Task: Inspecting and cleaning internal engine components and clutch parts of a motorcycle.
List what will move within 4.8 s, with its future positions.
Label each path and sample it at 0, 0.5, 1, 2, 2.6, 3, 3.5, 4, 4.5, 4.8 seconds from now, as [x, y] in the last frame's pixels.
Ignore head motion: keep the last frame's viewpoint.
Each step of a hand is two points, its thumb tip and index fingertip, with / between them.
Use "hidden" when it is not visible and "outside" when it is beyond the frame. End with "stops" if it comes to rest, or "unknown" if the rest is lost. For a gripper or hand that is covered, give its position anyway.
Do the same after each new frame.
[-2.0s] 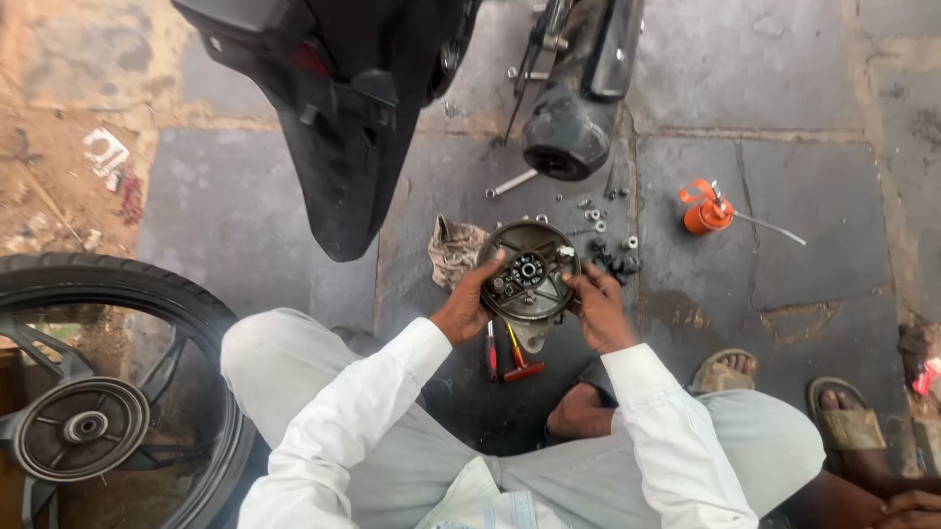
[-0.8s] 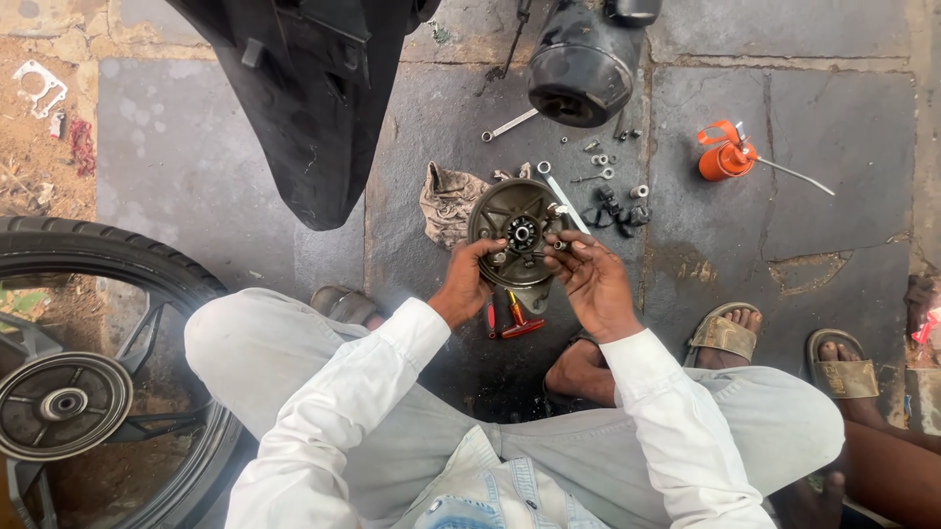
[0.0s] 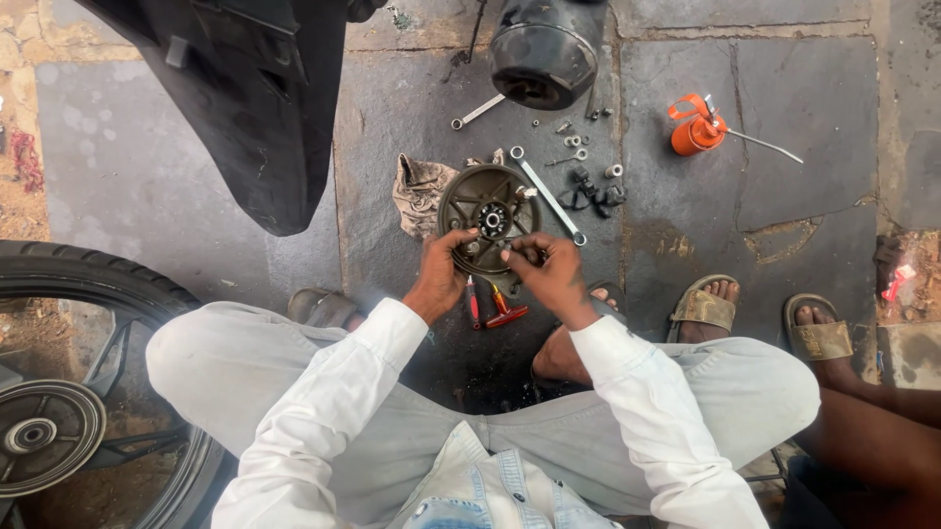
round metal brake backing plate: [490, 219] [471, 223] [399, 249] [410, 270] [406, 258] [403, 258] [407, 255] [423, 255] [432, 271] [380, 271]
pair of curved brake shoes: [487, 159] [487, 159] [487, 159] [487, 159] [487, 159] [487, 159] [491, 174] [502, 209] [524, 209] [508, 216]
small metal bushing: [506, 250] [577, 206] [544, 256] hidden hidden hidden hidden hidden hidden hidden
left hand: [471, 232]/[476, 230] [456, 232]/[459, 230] [391, 248]/[375, 253] [403, 270]/[404, 266] [397, 264]/[394, 262] [397, 262]/[393, 261] [400, 256]/[395, 253] [413, 252]/[408, 248] [440, 246]/[411, 216] [489, 243]/[475, 202]
right hand: [506, 258]/[511, 252] [612, 197]/[576, 175] [541, 238]/[536, 237] [469, 201]/[474, 202] [438, 253]/[430, 224] [451, 202]/[451, 199] [470, 198]/[465, 180] [505, 207]/[514, 194] [545, 210]/[543, 191] [539, 226]/[538, 211]

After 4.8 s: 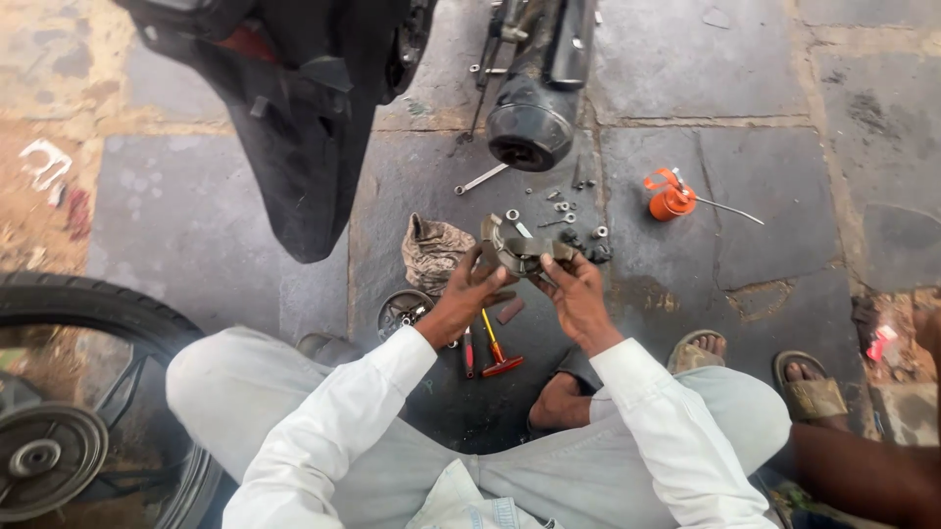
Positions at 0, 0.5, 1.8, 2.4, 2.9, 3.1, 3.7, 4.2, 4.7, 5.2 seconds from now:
pair of curved brake shoes: [520, 253] [502, 255] [495, 254] [504, 258] [488, 263] [501, 269] [503, 273] [504, 273] [514, 306] [516, 321]
left hand: [506, 272]/[491, 242] [484, 251]/[487, 228] [483, 240]/[484, 215] [484, 244]/[489, 220] [481, 242]/[475, 225] [495, 254]/[482, 236] [495, 243]/[478, 241] [493, 239]/[499, 231] [505, 265]/[520, 262] [507, 283]/[528, 276]
right hand: [548, 259]/[547, 248] [530, 250]/[527, 248] [521, 282]/[516, 248] [540, 268]/[520, 244] [515, 267]/[501, 250] [506, 275]/[505, 253] [514, 262]/[508, 264] [535, 245]/[514, 252] [556, 272]/[518, 274] [552, 291]/[521, 293]

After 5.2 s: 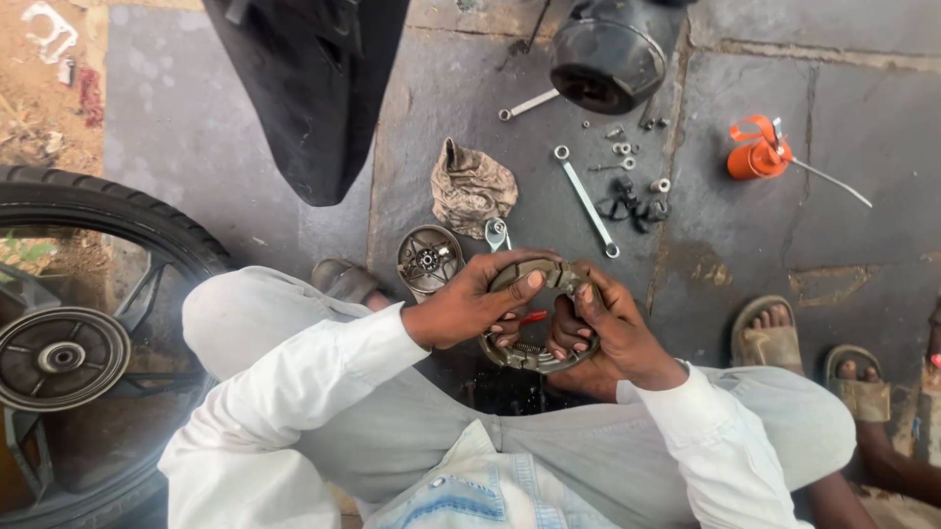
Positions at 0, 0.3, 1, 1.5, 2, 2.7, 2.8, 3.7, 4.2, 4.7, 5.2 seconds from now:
pair of curved brake shoes: [540, 313] [537, 316] [537, 314] [539, 312] [535, 310] [530, 296] [529, 296] [591, 232] hidden [506, 242] [483, 235]
left hand: [536, 279]/[562, 265] [537, 280]/[562, 263] [532, 272]/[557, 265] [532, 261]/[555, 262] [531, 266]/[556, 259] [529, 260]/[545, 256] [530, 263]/[544, 258] [537, 261]/[531, 211] unknown
right hand: [588, 293]/[551, 284] [587, 293]/[551, 287] [578, 284]/[544, 278] [576, 280]/[541, 277] [576, 274]/[542, 279] [555, 264]/[533, 263] [543, 270]/[528, 266] [648, 214]/[628, 200] unknown

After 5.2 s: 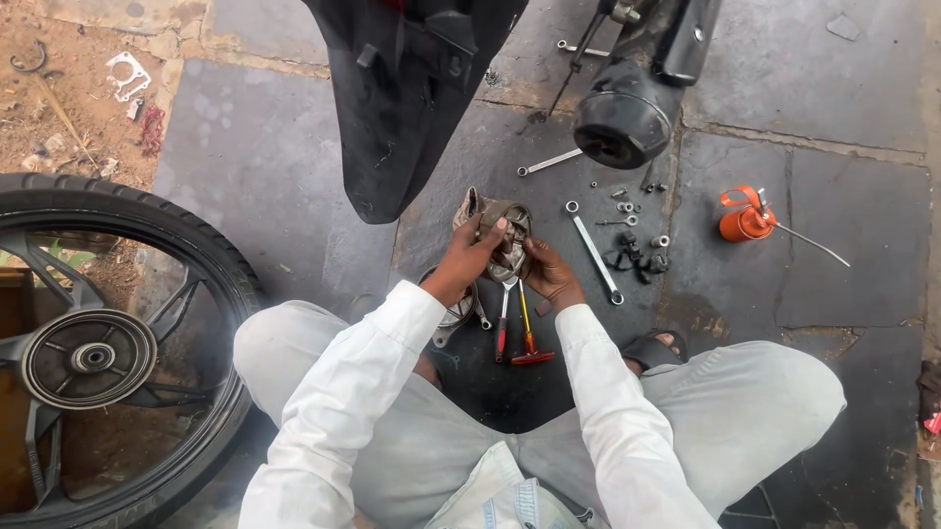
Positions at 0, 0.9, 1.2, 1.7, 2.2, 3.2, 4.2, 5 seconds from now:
pair of curved brake shoes: [503, 240] [507, 224] [557, 222] [588, 241] [582, 248] [574, 267] [562, 217] [572, 209]
dirty beige rag: [472, 213] [572, 210] [615, 226] [607, 256] [640, 253] [605, 251] [544, 285] [561, 284]
left hand: [503, 220]/[497, 216] [492, 183]/[517, 202] [548, 203]/[564, 209] [603, 255]/[609, 267] [573, 242]/[577, 263] [572, 224]/[577, 257] [509, 170]/[563, 190] [544, 180]/[561, 206]
right hand: [527, 238]/[515, 237] [607, 194]/[586, 182] [670, 208]/[636, 188] [619, 212]/[620, 202] [676, 232]/[648, 228] [612, 230]/[598, 229] [574, 268]/[583, 253] [581, 253]/[581, 246]

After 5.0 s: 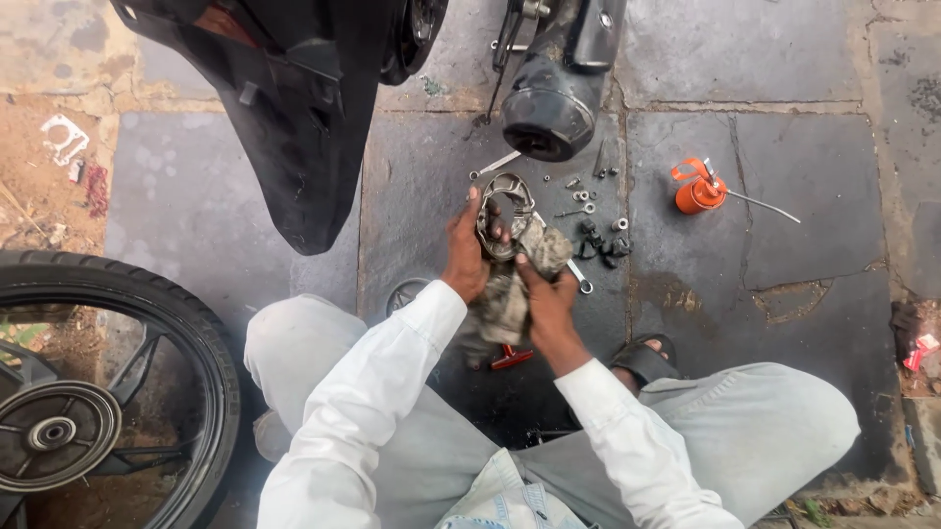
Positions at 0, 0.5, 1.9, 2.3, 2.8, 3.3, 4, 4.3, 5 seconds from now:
pair of curved brake shoes: [506, 216] [499, 225] [525, 232] [532, 237] [529, 250] [539, 238] [542, 236] [524, 255] [529, 272]
dirty beige rag: [515, 289] [522, 273] [568, 295] [565, 309] [571, 323] [572, 309] [571, 308] [566, 312] [544, 276]
left hand: [472, 190]/[496, 213] [463, 193]/[492, 216] [469, 184]/[520, 219] [479, 194]/[530, 224] [480, 205]/[525, 239] [505, 226]/[522, 216] [497, 214]/[527, 216] [519, 248]/[515, 256] [535, 287]/[527, 273]
right hand: [527, 257]/[529, 249] [545, 270]/[541, 259] [561, 260]/[555, 234] [570, 251]/[556, 245] [565, 257]/[552, 257] [576, 249]/[564, 247] [577, 247]/[562, 245] [562, 263]/[556, 251] [556, 247]/[548, 229]

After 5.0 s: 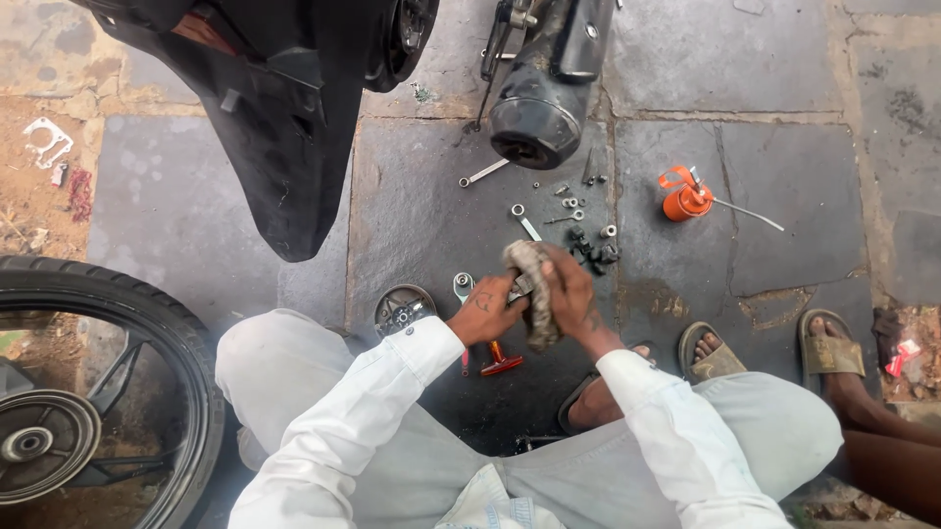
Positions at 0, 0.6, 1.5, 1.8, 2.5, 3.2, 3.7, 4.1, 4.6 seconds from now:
pair of curved brake shoes: [520, 287] [527, 261] [506, 243] [515, 273] [516, 274] [525, 287] [529, 284] [525, 287] [526, 271]
dirty beige rag: [535, 291] [560, 317] [554, 243] [544, 266] [544, 302] [547, 319] [550, 308] [553, 334] [533, 323]
left hand: [526, 302]/[519, 287] [511, 296]/[530, 278] [509, 263]/[496, 253] [519, 285]/[514, 267] [493, 240]/[505, 255] [516, 265]/[497, 263] [511, 259]/[495, 258] [512, 265]/[494, 259] [518, 260]/[504, 262]
right hand: [547, 262]/[540, 244] [561, 252]/[549, 246] [552, 263]/[562, 237] [555, 251]/[554, 233] [548, 265]/[552, 247] [543, 272]/[539, 257] [534, 274]/[531, 258] [540, 282]/[536, 265] [527, 275]/[524, 264]

